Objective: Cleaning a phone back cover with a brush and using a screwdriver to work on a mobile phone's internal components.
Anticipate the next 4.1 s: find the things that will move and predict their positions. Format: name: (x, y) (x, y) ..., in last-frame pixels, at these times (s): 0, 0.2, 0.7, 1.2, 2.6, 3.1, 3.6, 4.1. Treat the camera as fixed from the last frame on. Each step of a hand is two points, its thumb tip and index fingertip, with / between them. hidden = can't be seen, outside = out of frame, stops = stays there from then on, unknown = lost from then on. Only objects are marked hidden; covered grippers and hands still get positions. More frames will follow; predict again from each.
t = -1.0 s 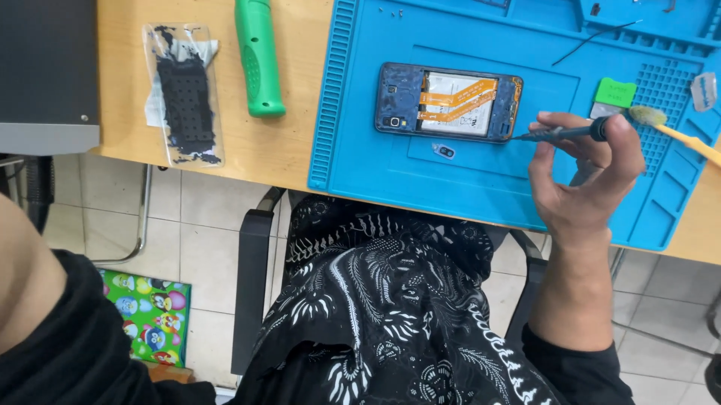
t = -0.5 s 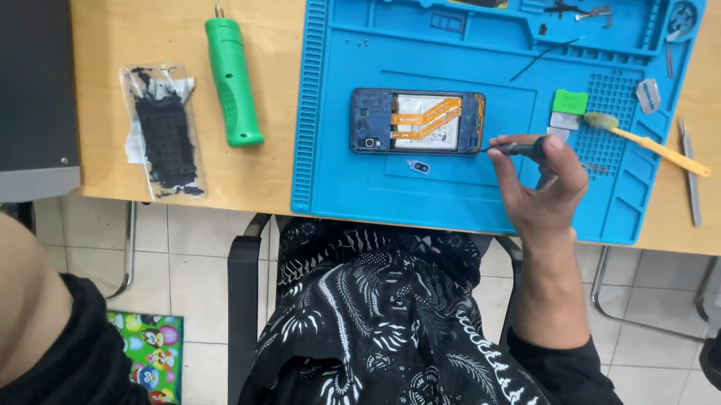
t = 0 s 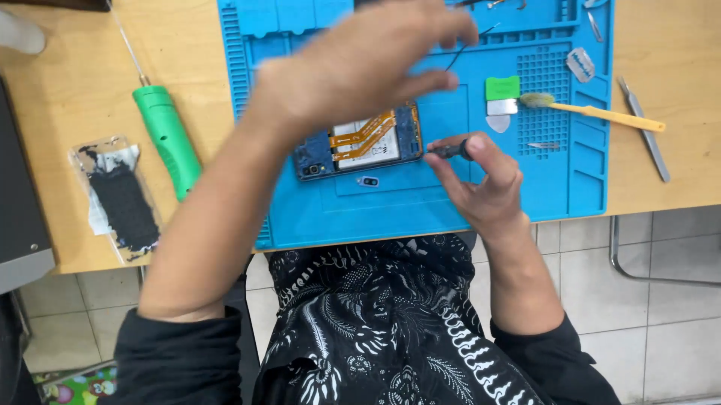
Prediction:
dark precision screwdriver: (448, 150) (453, 157) (450, 170) (462, 145) (443, 144) (445, 140) (452, 149) (447, 216)
green scraper with metal blade: (502, 94) (504, 93) (518, 58) (533, 19) stops
left hand: (459, 103)/(475, 64) (486, 112)/(509, 68) outside (461, 53)/(467, 2) (251, 85)/(251, 89) (269, 90)/(266, 96) (274, 149)/(278, 148) (357, 222)/(355, 212)
right hand: (428, 157)/(469, 143) (428, 168)/(479, 159) (441, 166)/(440, 156) (436, 160)/(492, 134) (433, 151)/(466, 142) (432, 146)/(462, 129) (434, 146)/(473, 147) (435, 207)/(511, 217)

